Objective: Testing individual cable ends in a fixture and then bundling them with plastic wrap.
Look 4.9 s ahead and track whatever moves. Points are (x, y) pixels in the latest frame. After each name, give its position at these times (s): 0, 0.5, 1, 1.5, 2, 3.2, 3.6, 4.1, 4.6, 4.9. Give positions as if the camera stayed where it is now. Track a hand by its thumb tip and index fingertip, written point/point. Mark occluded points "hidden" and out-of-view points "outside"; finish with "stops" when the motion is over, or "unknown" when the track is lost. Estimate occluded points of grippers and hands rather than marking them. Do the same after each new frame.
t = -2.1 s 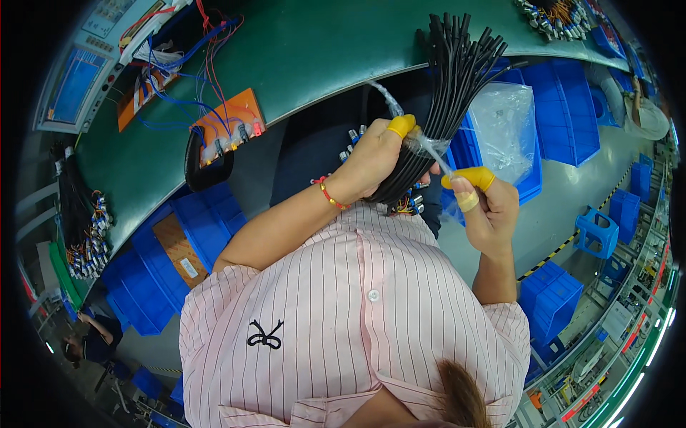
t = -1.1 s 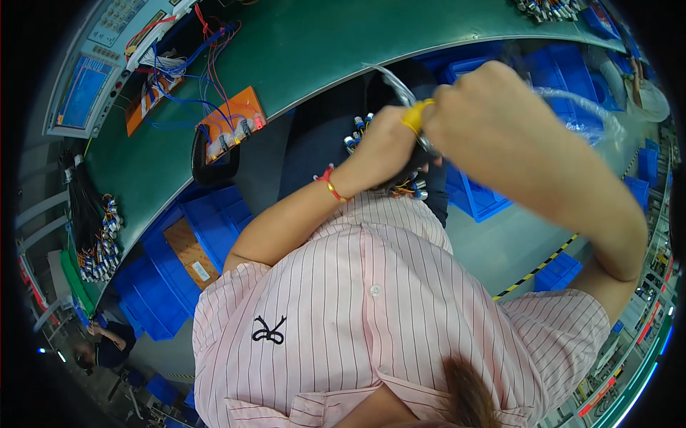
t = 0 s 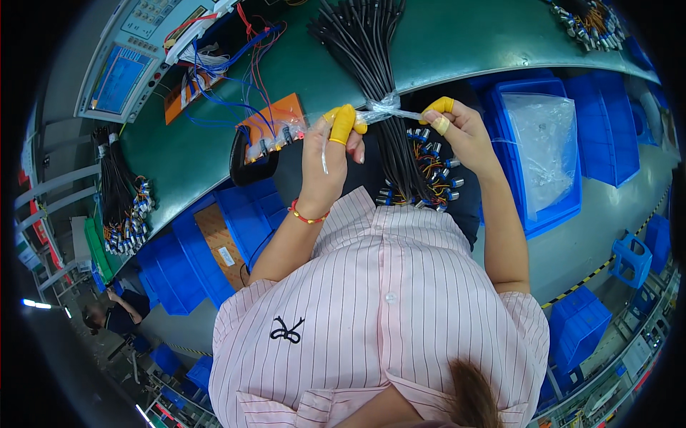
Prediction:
black cable bundle with metal connectors: (386, 112) (409, 120) (456, 237) (400, 155) (400, 128) (412, 111) (395, 98) stops
twisted clear plastic strip: (384, 109) (406, 126) (435, 225) (360, 161) (403, 111) (409, 102) (389, 81) (380, 80) (376, 75) (373, 75)
left hand: (346, 115)/(361, 123) (360, 113)/(388, 113) (430, 201)/(440, 209) (387, 139)/(394, 121) (394, 118)/(399, 116) (393, 112)/(395, 93) (372, 86)/(377, 70) (371, 73)/(364, 55) (368, 74)/(362, 64) (365, 72)/(357, 63)
right hand: (429, 114)/(422, 114) (413, 125)/(401, 120) (467, 197)/(470, 184) (404, 116)/(404, 105) (413, 103)/(409, 90) (419, 113)/(416, 91) (411, 112)/(411, 100) (386, 83)/(394, 69) (388, 67)/(389, 57) (380, 67)/(375, 55)

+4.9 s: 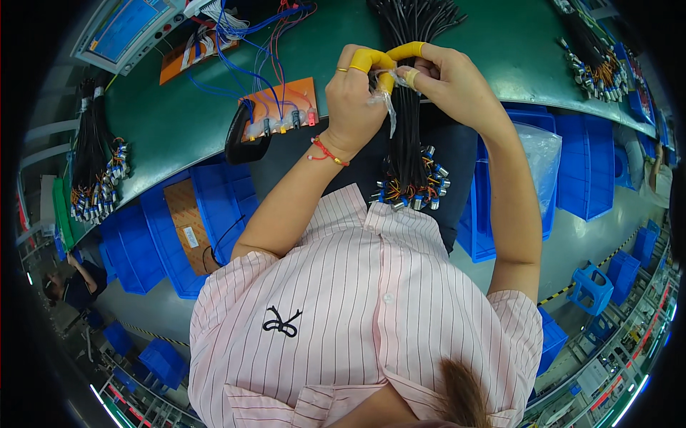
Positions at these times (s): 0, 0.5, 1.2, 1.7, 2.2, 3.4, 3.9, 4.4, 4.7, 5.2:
black cable bundle with metal connectors: (407, 109) (404, 103) (404, 106) (407, 104) (458, 119) (461, 124) (458, 121) stops
twisted clear plastic strip: (396, 78) (403, 82) (395, 71) (405, 87) (472, 95) (469, 101) (468, 100) (468, 98) (471, 99) (476, 101)
left hand: (388, 74)/(385, 64) (386, 82)/(380, 71) (384, 81)/(375, 75) (382, 101)/(377, 94) (455, 98)/(456, 94) (441, 100)/(438, 89) (442, 101)/(441, 97) (434, 92)/(436, 88) (442, 92)/(439, 86) (470, 88)/(478, 93)
right hand: (405, 73)/(401, 60) (419, 51)/(419, 40) (404, 66)/(410, 57) (430, 89)/(446, 85) (495, 91)/(482, 93) (494, 101)/(487, 106) (493, 105)/(490, 108) (503, 101)/(490, 103) (510, 94)/(499, 105) (504, 107)/(495, 109)

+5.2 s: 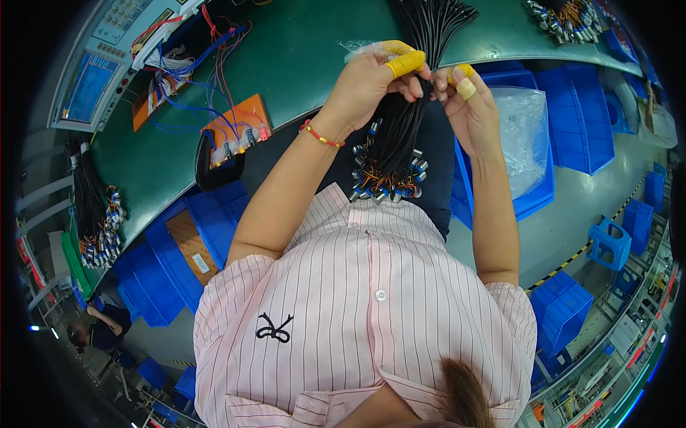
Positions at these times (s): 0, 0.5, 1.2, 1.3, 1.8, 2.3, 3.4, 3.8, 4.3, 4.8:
black cable bundle with metal connectors: (411, 98) (409, 98) (409, 97) (408, 100) (407, 96) (409, 87) (407, 84) (556, 26) outside outside
twisted clear plastic strip: (428, 73) (430, 60) (426, 69) (425, 71) (419, 73) (413, 71) (409, 71) outside outside outside
left hand: (416, 60)/(428, 64) (426, 74)/(431, 69) (420, 79)/(417, 69) (419, 82)/(416, 70) (403, 67)/(412, 55) (402, 64)/(400, 54) (388, 153)/(390, 169) (176, 405)/outside (133, 310)/(190, 392) (84, 277)/(106, 240)
right hand: (460, 71)/(452, 76) (438, 65)/(430, 52) (430, 92)/(437, 86) (428, 93)/(436, 87) (423, 76)/(422, 67) (423, 65)/(421, 61) (379, 123)/(381, 119) (530, 31)/(532, 52) unknown

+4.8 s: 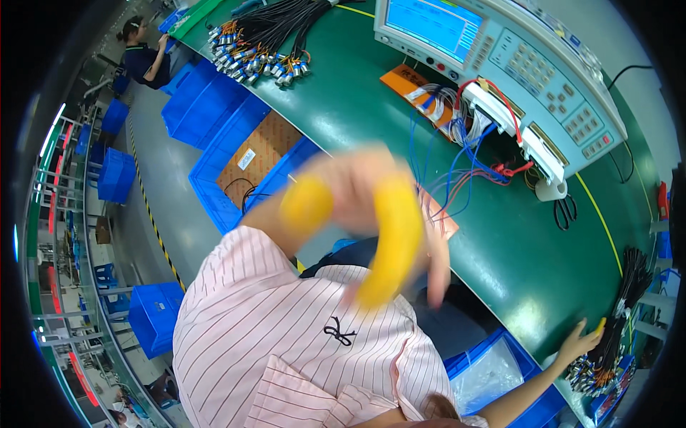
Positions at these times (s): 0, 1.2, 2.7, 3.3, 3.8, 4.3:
black cable bundle with metal connectors: (300, 34) (324, 70) (425, 265) (453, 285) (454, 337) (410, 376)
clear plastic wrap band: hidden hidden (443, 227) (482, 292) (459, 345) (420, 388)
left hand: (304, 209)/(385, 261) (343, 36)/(323, 28) (430, 267)/(456, 257) (436, 325)/(460, 293) (417, 355)/(447, 342) (390, 369)/(423, 373)
right hand: (588, 319)/(605, 322) (563, 325)/(572, 322) (386, 319)/(406, 300) (479, 321)/(485, 323) (486, 407)/(489, 410) (551, 415)/(546, 416)

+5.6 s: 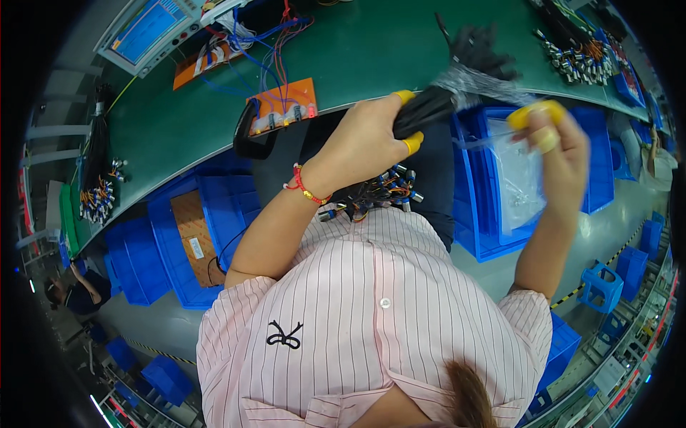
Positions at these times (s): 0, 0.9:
black cable bundle with metal connectors: (418, 112) (329, 96)
clear plastic wrap band: (477, 88) (539, 161)
left hand: (420, 142)/(417, 109) (327, 58)/(350, 60)
right hand: (535, 118)/(520, 107) (566, 190)/(569, 189)

